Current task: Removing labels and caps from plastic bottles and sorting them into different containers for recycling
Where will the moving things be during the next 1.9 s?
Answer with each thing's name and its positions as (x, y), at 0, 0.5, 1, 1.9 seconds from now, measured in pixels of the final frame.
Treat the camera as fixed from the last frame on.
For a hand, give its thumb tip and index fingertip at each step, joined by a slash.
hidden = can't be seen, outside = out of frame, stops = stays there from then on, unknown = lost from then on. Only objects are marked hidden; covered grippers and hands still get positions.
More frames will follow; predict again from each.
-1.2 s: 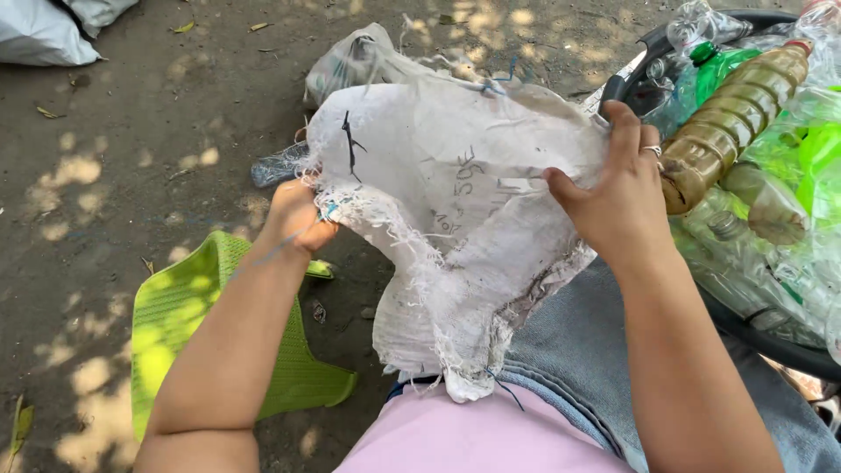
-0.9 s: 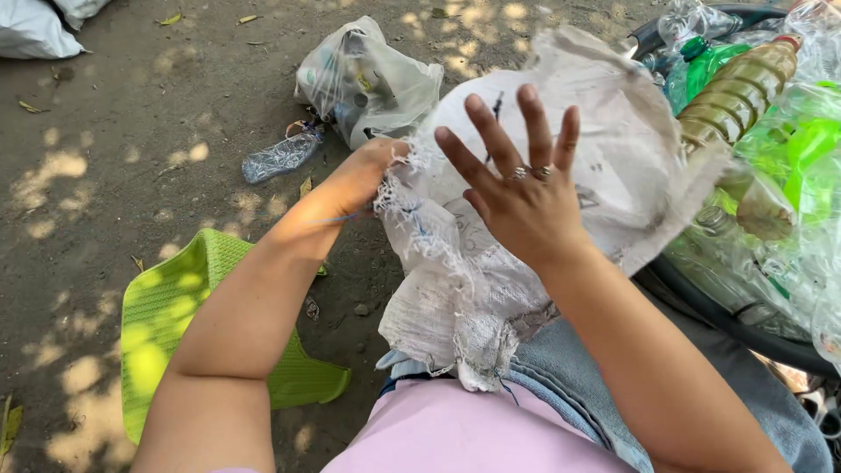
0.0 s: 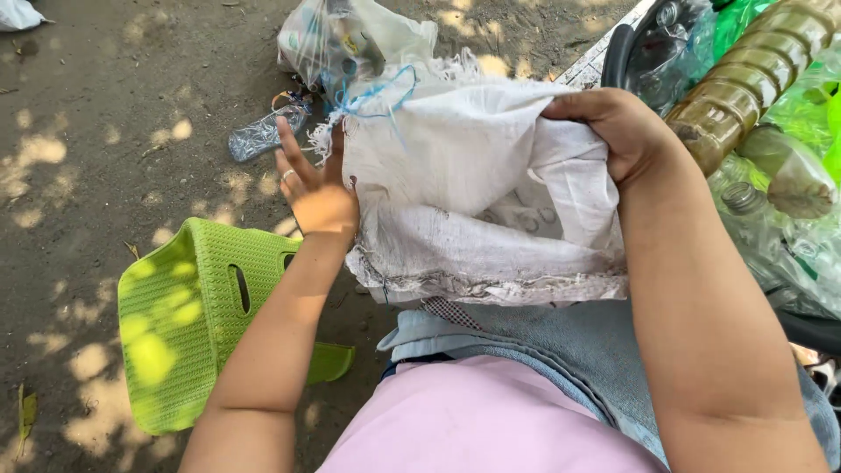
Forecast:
white woven sack: (476, 194) (503, 195) (482, 181) (473, 162)
left hand: (348, 178)/(341, 128) (361, 197)/(345, 171) (260, 190)/(262, 150) (305, 116)/(323, 89)
right hand: (548, 113)/(538, 120) (635, 96)/(606, 93) (678, 85)/(660, 95) (488, 151)/(548, 69)

